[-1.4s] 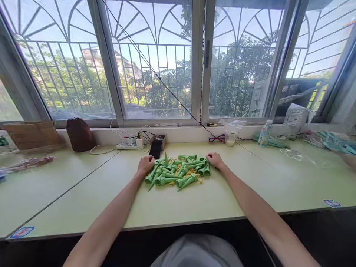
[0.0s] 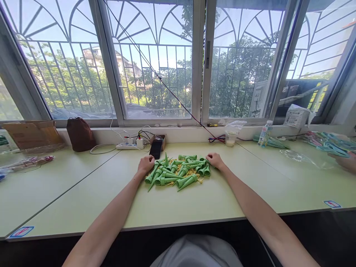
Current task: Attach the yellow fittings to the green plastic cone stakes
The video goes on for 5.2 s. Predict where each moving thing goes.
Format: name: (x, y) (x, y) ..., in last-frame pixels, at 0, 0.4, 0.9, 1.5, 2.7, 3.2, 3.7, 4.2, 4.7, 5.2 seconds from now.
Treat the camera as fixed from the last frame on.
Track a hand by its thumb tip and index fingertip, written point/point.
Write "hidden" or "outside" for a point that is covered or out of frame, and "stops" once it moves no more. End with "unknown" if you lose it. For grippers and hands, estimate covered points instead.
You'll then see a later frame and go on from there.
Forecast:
left hand: (153, 159)/(155, 160) (153, 159)/(155, 160) (153, 159)/(155, 160) (172, 153)/(174, 153) (182, 165)/(182, 169) (182, 164)/(184, 166) (183, 163)/(185, 160) (184, 164)/(186, 160) (181, 162)/(181, 160) (180, 161)/(179, 158)
right hand: (207, 157)/(206, 160) (207, 157)/(206, 159) (207, 157)/(206, 159) (202, 155)/(201, 156) (188, 166)/(187, 165) (188, 164)/(186, 164) (187, 158)/(184, 157) (185, 159)/(184, 159) (190, 154)/(187, 158) (186, 166)/(184, 163)

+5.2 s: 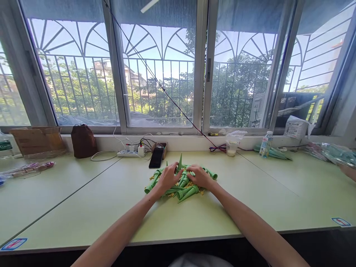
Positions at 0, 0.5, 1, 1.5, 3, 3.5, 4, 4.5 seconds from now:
right hand: (188, 175)/(185, 173) (189, 179)/(185, 176) (188, 170)/(186, 170) (188, 173)/(185, 168) (183, 178)/(181, 180) (178, 181)/(179, 184) stops

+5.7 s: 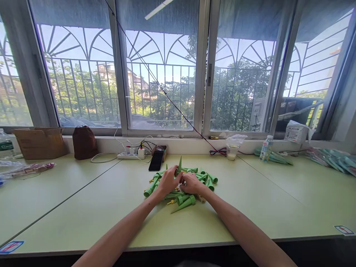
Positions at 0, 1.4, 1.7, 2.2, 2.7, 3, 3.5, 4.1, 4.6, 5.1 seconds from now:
right hand: (183, 186)/(181, 185) (186, 171)/(182, 172) (186, 171)/(181, 172) (188, 170)/(183, 171) (187, 169)/(185, 171) (187, 169)/(185, 172) (188, 169)/(185, 171) (186, 171)/(187, 175) (184, 173)/(184, 174) (187, 172)/(189, 178)

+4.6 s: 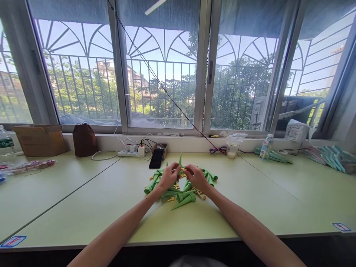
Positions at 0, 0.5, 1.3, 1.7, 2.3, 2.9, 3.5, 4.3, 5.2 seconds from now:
green plastic cone stake: (180, 165) (182, 166) (182, 165) (182, 165) (183, 168) (184, 168) (186, 169) (185, 169) (181, 170)
small yellow fitting: (182, 170) (185, 170) (185, 171) (184, 171) (182, 175) (180, 176) (180, 177) (179, 176) (185, 170)
left hand: (183, 167)/(181, 168) (185, 170)/(184, 170) (184, 170)/(185, 168) (183, 170)/(185, 167) (186, 175)/(187, 167) (185, 175)/(187, 166) (183, 177)/(189, 166) (182, 177)/(188, 170) (184, 172)/(185, 164)
right hand: (184, 171)/(184, 172) (186, 169)/(189, 176) (186, 170)/(188, 178) (185, 171)/(187, 176) (185, 172)/(188, 179) (184, 173)/(189, 180) (184, 174)/(186, 181) (183, 175)/(184, 182) (185, 170)/(185, 174)

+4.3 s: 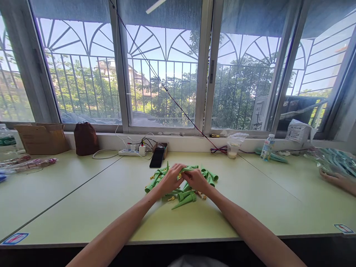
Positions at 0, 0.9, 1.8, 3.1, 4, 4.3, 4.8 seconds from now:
small yellow fitting: (180, 176) (186, 170) (186, 170) (186, 170) (186, 171) (183, 173) (181, 174)
left hand: (183, 176)/(188, 170) (185, 171)/(185, 163) (184, 169)/(186, 172) (185, 170)/(186, 171) (186, 169)/(186, 164) (188, 173)/(188, 163) (188, 175)/(188, 165)
right hand: (183, 174)/(185, 181) (186, 169)/(185, 173) (187, 168)/(188, 175) (187, 169)/(189, 176) (188, 165)/(189, 172) (188, 166)/(189, 171) (186, 170)/(184, 174)

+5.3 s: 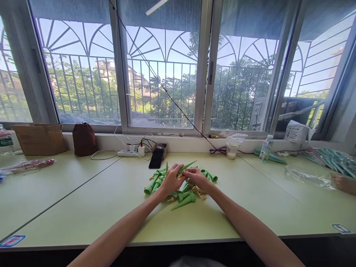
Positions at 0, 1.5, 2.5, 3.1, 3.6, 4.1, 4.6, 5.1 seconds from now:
small yellow fitting: (180, 175) (180, 175) (181, 174) (181, 175) (185, 169) stops
right hand: (184, 172)/(183, 177) (184, 172)/(183, 177) (184, 171)/(182, 175) (184, 170)/(187, 178) (189, 164)/(187, 173) (189, 164)/(190, 174) stops

